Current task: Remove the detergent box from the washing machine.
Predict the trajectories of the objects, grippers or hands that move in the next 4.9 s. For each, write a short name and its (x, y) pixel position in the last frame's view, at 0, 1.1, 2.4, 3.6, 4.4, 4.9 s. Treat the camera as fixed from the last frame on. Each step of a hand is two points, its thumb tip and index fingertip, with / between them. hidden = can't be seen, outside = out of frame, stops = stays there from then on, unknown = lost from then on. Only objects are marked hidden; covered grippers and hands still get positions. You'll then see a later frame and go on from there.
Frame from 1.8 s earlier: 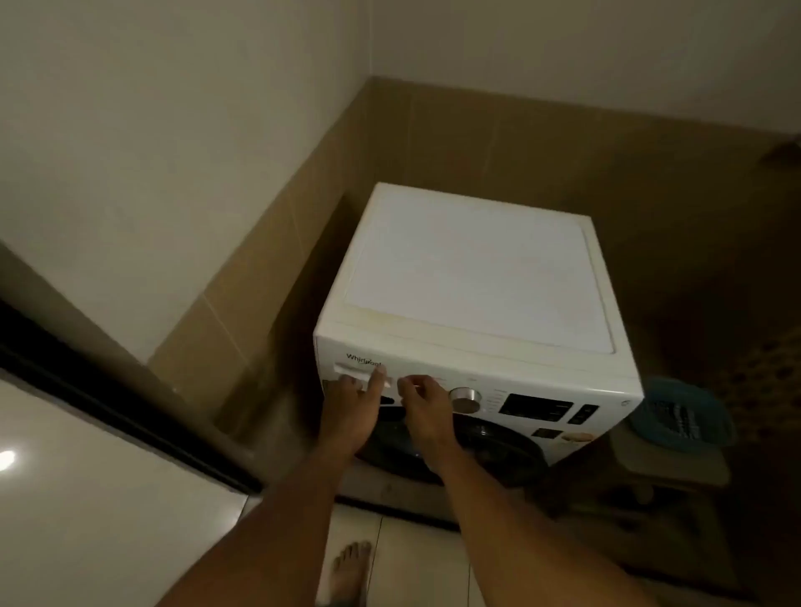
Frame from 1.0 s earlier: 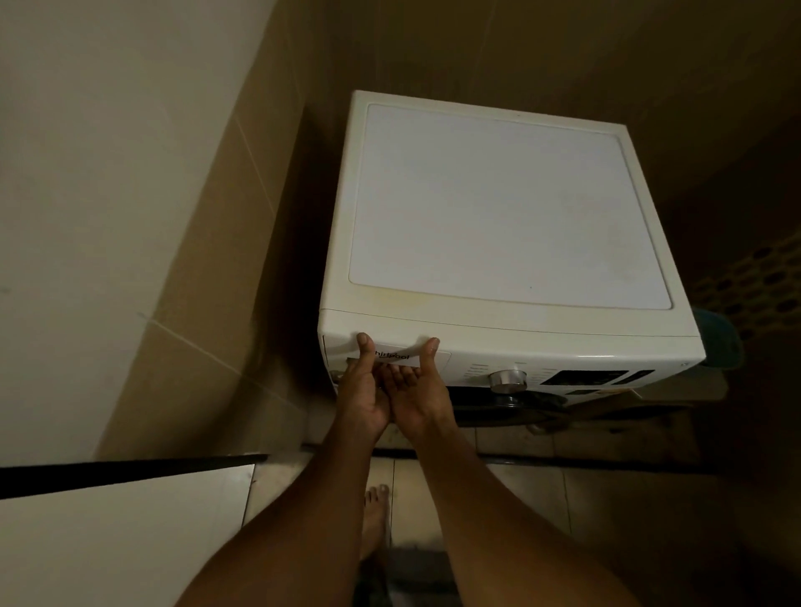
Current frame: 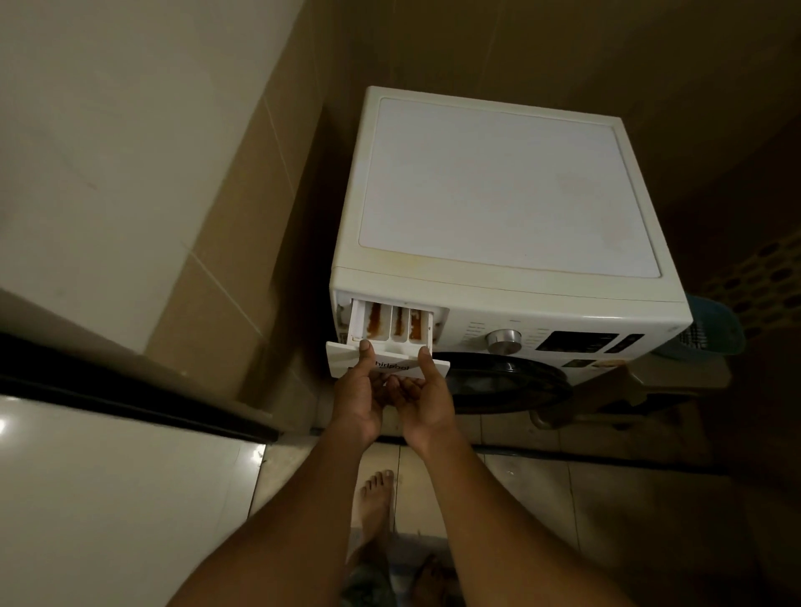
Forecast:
white detergent drawer: (390, 338) (389, 360) (386, 355) (389, 389) (486, 453) (750, 482)
left hand: (373, 346)/(385, 357) (367, 387)/(376, 388) (393, 393)/(373, 380) (395, 455)/(391, 450) (463, 532)/(461, 512) (663, 537)/(653, 500)
right hand: (416, 351)/(398, 362) (421, 392)/(419, 412) (396, 364)/(412, 322) (394, 424)/(415, 353) (468, 493)/(533, 397) (720, 515)/outside

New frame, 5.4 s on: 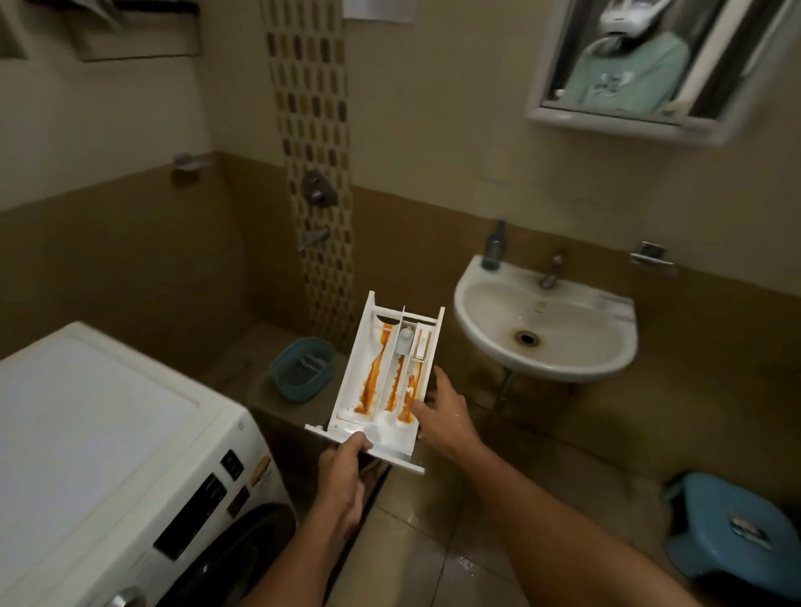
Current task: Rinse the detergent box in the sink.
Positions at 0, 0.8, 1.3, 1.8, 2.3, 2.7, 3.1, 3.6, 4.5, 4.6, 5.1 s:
white detergent drawer: (384, 378) (545, 304) (552, 301) (545, 301) (559, 320) (562, 320) (562, 322) (546, 315) (552, 311) stops
left hand: (372, 442)/(370, 428) (510, 303)/(508, 307) (514, 294)/(517, 292) (515, 300)/(520, 300) (526, 304)/(527, 304) (527, 302)/(527, 303) (527, 302)/(525, 303) (519, 295)/(514, 294) (517, 302)/(520, 299) (520, 305)/(524, 303) (524, 300)/(525, 296)
right hand: (404, 401)/(424, 369) (544, 325)/(544, 324) (543, 313)/(542, 314) (563, 289)/(558, 293) (553, 258)/(558, 262) (560, 263)/(561, 267) (564, 267)/(566, 270) (565, 265)/(567, 271) (545, 293)/(541, 291) stops

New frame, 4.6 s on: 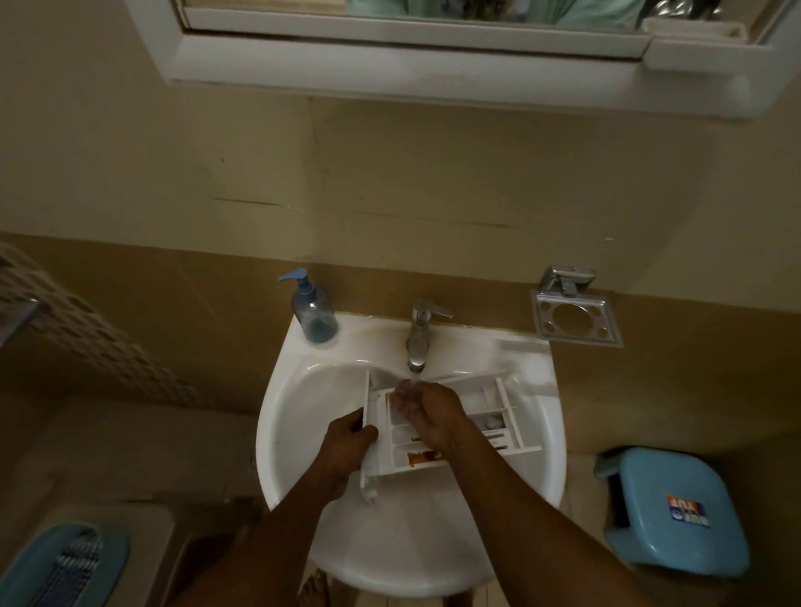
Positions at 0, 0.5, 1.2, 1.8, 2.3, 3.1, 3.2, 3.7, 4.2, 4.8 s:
white detergent drawer: (436, 428) (434, 432) (411, 424) (398, 428) (397, 428) (434, 428) (437, 426) (459, 429) (435, 471) (395, 406)
left hand: (372, 433)/(379, 417) (375, 428)/(377, 409) (356, 422)/(344, 391) (339, 432)/(336, 411) (341, 436)/(337, 417) (416, 482)/(388, 467) (421, 486)/(389, 469) (434, 474)/(433, 499) (398, 472)/(406, 487) (416, 446)/(414, 436)
right hand: (401, 393)/(397, 390) (410, 397)/(406, 392) (442, 320)/(437, 315) (449, 336)/(464, 314) (427, 332)/(428, 320) (430, 463)/(460, 466) (422, 469)/(443, 470) (470, 466)/(486, 456) (463, 498)/(470, 473) (442, 406)/(440, 375)

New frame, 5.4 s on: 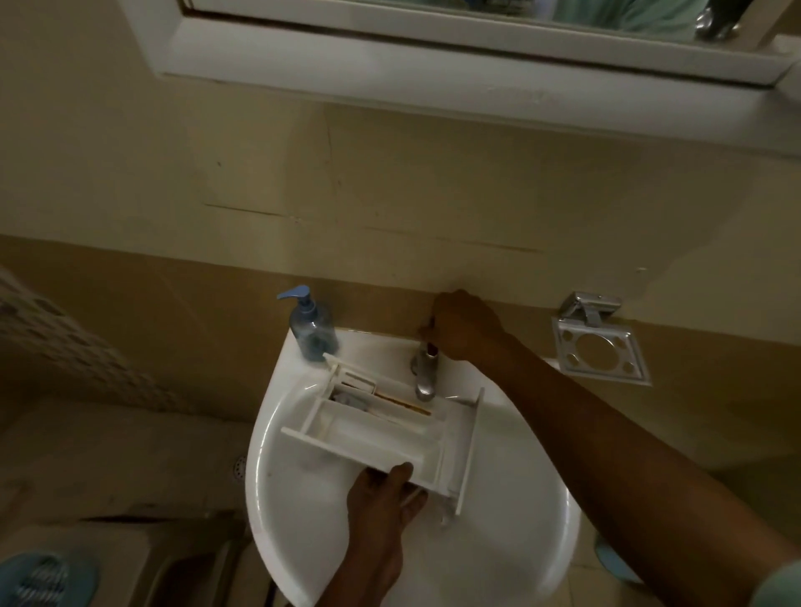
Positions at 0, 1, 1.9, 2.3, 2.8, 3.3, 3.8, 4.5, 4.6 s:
white detergent drawer: (386, 431) (404, 449) (391, 464) (366, 461) (388, 469) (409, 477) (361, 468) (383, 459) (382, 456)
left hand: (410, 472)/(402, 457) (419, 499)/(420, 483) (419, 509)/(407, 485) (403, 505)/(394, 482) unknown
right hand: (421, 332)/(438, 327) (431, 332)/(437, 323) (446, 343)/(445, 344) (415, 409)/(407, 404) (438, 425)/(435, 434) (445, 422)/(440, 425) (413, 417)/(413, 407) (353, 410)/(347, 411) (370, 407)/(365, 410)

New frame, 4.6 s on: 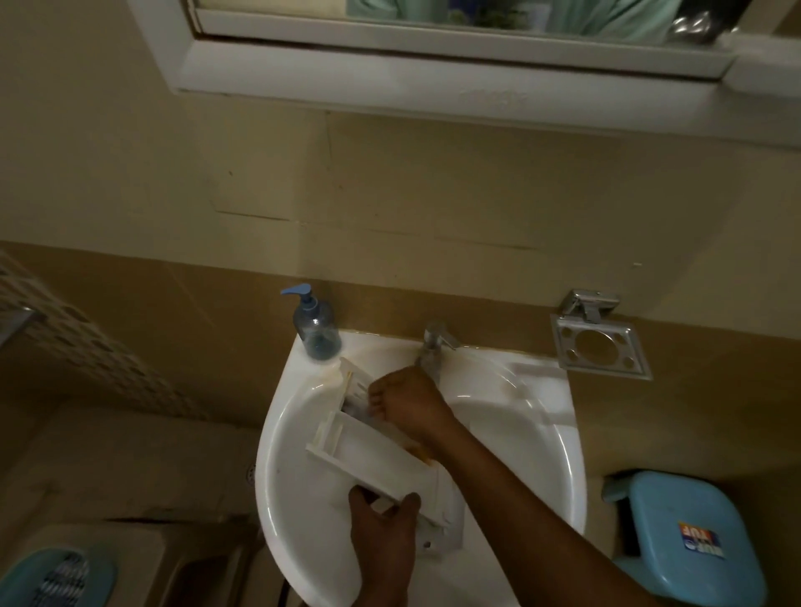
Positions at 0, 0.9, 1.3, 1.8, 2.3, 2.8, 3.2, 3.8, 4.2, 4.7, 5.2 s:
white detergent drawer: (386, 451) (362, 438) (381, 434) (389, 442) (357, 435) (380, 448) (377, 445) (368, 441) (371, 440) (356, 429) (365, 432)
left hand: (421, 495)/(386, 478) (396, 489)/(357, 470) (403, 488)/(363, 457) (407, 505)/(363, 457) (385, 490)/(348, 459) (410, 499)/(385, 473) (397, 495)/(365, 469) (392, 491)/(348, 463) (388, 493)/(346, 463) (384, 475)/(339, 449) (376, 464)/(351, 451)
right hand: (373, 402)/(369, 406) (390, 418)/(380, 416) (440, 446)/(420, 411) (427, 417)/(421, 416) (418, 403)/(418, 400) (360, 392)/(357, 394) (431, 412)/(429, 406) (380, 390)/(375, 385) (412, 426)/(404, 422) (400, 410)/(404, 402) (416, 434)/(404, 433)

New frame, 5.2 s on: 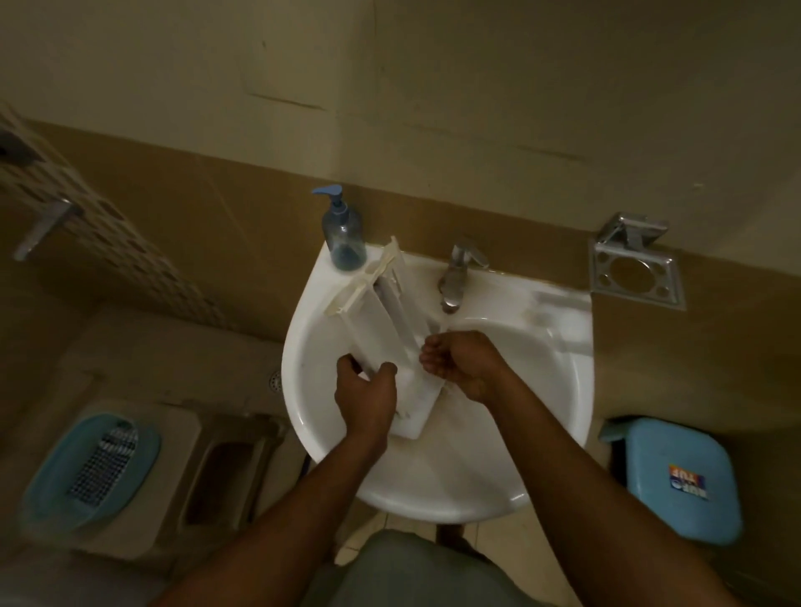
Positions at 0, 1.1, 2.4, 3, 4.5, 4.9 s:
white detergent drawer: (387, 335) (384, 358) (464, 365) (462, 362) (467, 356) (479, 385)
left hand: (395, 365)/(372, 352) (397, 395)/(396, 380) (435, 366)/(444, 369) (433, 358)/(437, 356) (408, 346)/(409, 327) (431, 341)/(433, 343)
right hand: (435, 344)/(423, 342) (467, 369)/(478, 344) (545, 402)/(558, 413) (527, 409)/(535, 409) (547, 412)/(537, 392) (543, 406)/(533, 409)

